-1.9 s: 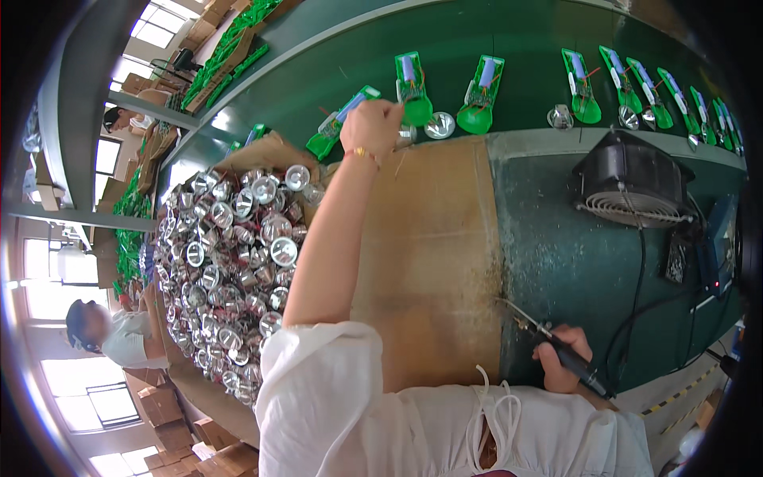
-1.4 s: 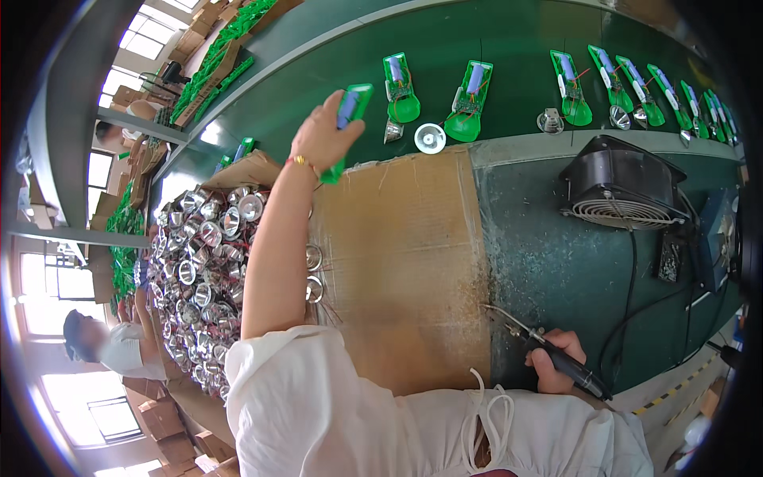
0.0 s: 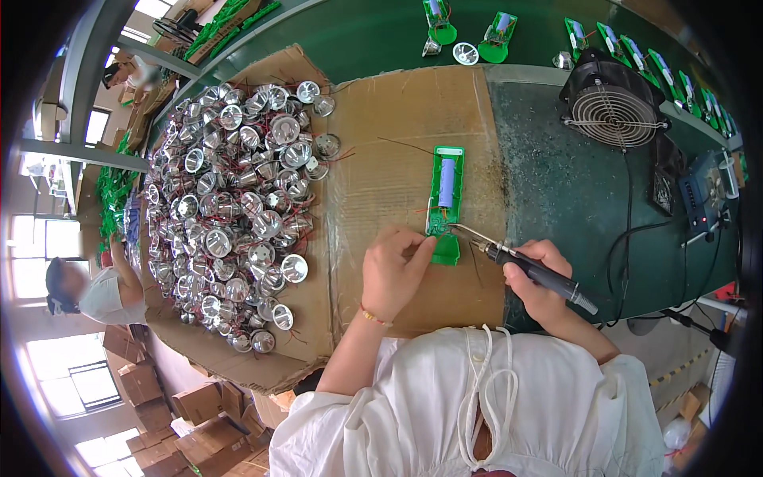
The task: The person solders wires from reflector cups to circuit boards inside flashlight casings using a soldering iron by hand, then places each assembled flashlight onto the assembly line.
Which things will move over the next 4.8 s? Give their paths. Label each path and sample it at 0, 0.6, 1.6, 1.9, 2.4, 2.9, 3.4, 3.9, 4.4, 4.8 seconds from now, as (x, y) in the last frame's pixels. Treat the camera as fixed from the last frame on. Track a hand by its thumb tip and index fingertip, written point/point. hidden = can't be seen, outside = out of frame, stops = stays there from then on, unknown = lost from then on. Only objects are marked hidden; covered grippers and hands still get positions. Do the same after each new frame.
soldering iron: (531, 268) (532, 262) (536, 270) (532, 270) (551, 272) (591, 261) (591, 248) (601, 258) (611, 267) (619, 275)
green flashlight casing: (445, 205) (445, 205) (445, 205) (445, 205) (445, 203) (440, 180) (426, 28) stops
silver reflector cup with wires: hidden hidden hidden hidden (420, 281) (429, 263) (406, 62) stops
left hand: (430, 241)/(423, 245) (433, 239)/(425, 246) (434, 247)/(431, 245) (436, 243)/(432, 242) (434, 241)/(428, 244) (419, 220)/(415, 229) (432, 117)/(422, 106) (501, 183)/(500, 180) (504, 176)/(494, 172) (503, 166)/(493, 166)
right hand: (505, 269)/(513, 256) (512, 259)/(520, 253) (515, 266)/(524, 261) (509, 265)/(519, 263) (530, 268)/(537, 262) (576, 254)/(581, 251) (574, 239)/(580, 237) (590, 249)/(593, 248) unknown

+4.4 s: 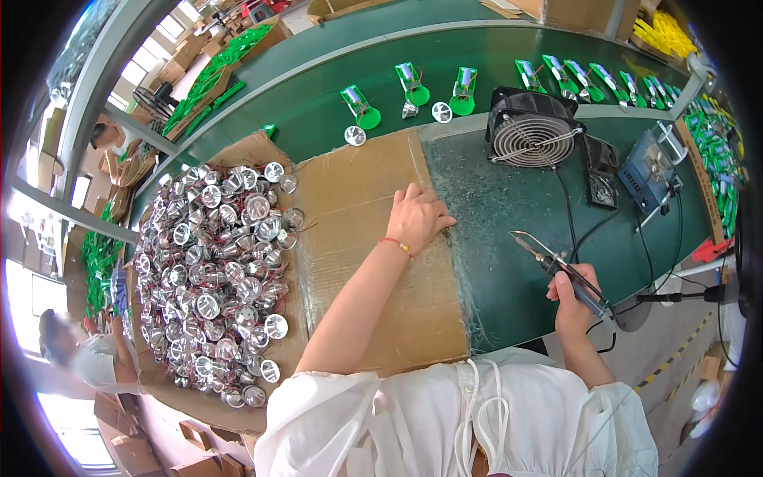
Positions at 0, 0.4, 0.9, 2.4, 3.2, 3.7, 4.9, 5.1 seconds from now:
soldering iron: (561, 274) (571, 278) (564, 276) (522, 281) (509, 262) (514, 259) stops
green flashlight casing: (269, 131) (269, 131) (269, 131) (269, 131) (269, 131) (269, 131) (289, 129) (311, 118)
left hand: (450, 222)/(442, 220) (448, 214)/(439, 215) (398, 167)/(409, 181) (620, 189)/(624, 150) (470, 119)/(485, 99) (321, 102)/(327, 108) (290, 138)/(279, 133) (318, 123)/(302, 117)

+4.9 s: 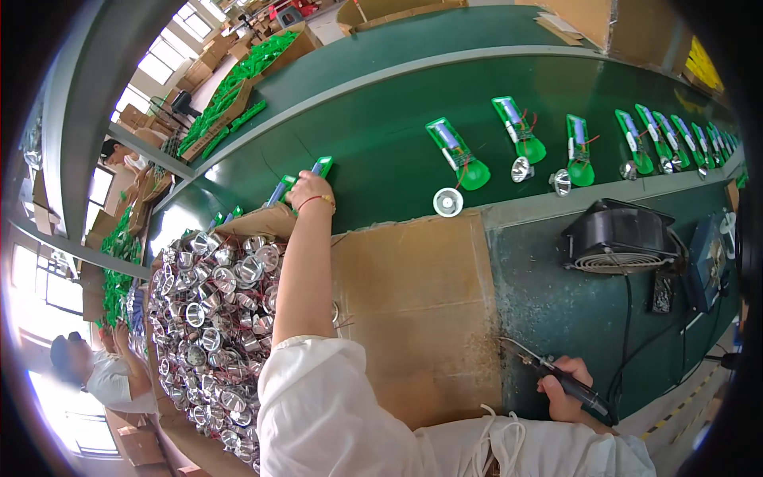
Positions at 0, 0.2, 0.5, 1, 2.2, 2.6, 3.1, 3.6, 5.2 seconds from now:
soldering iron: (563, 378) (567, 378) (570, 368) (565, 369) (535, 402) (538, 404) (545, 407) (535, 399) (569, 372)
green flashlight casing: (317, 174) (344, 171) (445, 317) (451, 353) (451, 353) (451, 353) (451, 353) (451, 353) (428, 203)
silver reflector cup with wires: (316, 265) (316, 265) (316, 265) (305, 238) hidden hidden (420, 410) (430, 409) (434, 270)
left hand: (318, 183)/(306, 175) (352, 175)/(333, 164) (458, 322)/(427, 284) (327, 238)/(320, 241) (445, 383)/(439, 382) (445, 381)/(440, 382) (422, 393)/(422, 384) (441, 382)/(437, 381) (417, 235)/(413, 237)
right hand: (545, 379)/(554, 371) (550, 378)/(558, 371) (558, 368)/(562, 362) (548, 366)/(553, 361) (509, 401)/(520, 394) (516, 401)/(525, 393) (523, 403)/(532, 394) (511, 396)/(520, 390) (548, 365)/(555, 361)

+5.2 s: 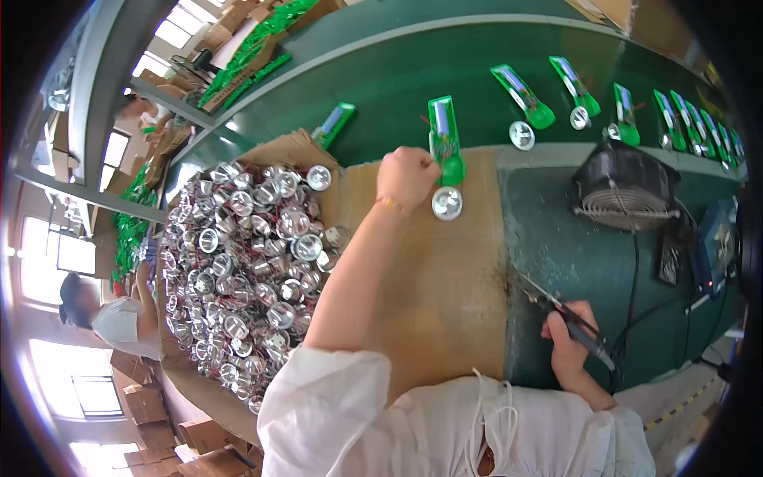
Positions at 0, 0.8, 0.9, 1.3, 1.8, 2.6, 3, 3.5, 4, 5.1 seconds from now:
soldering iron: (575, 326) (571, 315) (572, 317) (576, 314) (575, 308) (574, 312) (574, 315) (548, 367) (539, 364) (545, 361)
green flashlight casing: (445, 141) (458, 113) stops
green flashlight casing: (333, 124) (392, 123) (415, 177) (460, 298) stops
silver reflector cup with wires: (447, 203) (438, 151) stops
silver reflector cup with wires: hidden hidden hidden hidden hidden (319, 290) (361, 338) hidden hidden hidden
left hand: (432, 173)/(429, 176) (404, 108)/(378, 82) (433, 155)/(409, 119) (483, 276)/(445, 233) (363, 253)/(337, 227) (366, 289)/(361, 285) (411, 328)/(408, 322) (436, 333)/(433, 334) (446, 335)/(440, 340) (450, 334)/(440, 342)
right hand: (553, 315)/(560, 313) (560, 314)/(566, 312) (561, 313)/(567, 311) (564, 306)/(567, 304) (564, 299)/(565, 298) (562, 304)/(564, 303) (563, 307)/(564, 306) (526, 362)/(536, 350) (515, 359)/(525, 352) (522, 355)/(530, 348)

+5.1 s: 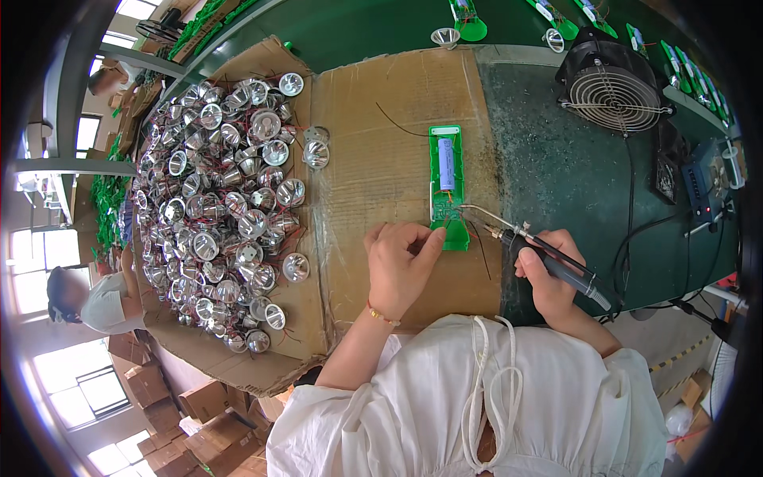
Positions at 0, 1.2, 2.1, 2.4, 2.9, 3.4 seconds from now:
soldering iron: (550, 260) (549, 254) (577, 230) (572, 221) stops
left hand: (440, 233)/(429, 244) (439, 225)/(432, 231) (390, 56)/(376, 50) (372, 80)/(350, 70) stops
right hand: (523, 251)/(531, 245) (521, 246)/(528, 241) (553, 214)/(559, 216) (558, 214)/(562, 215) stops

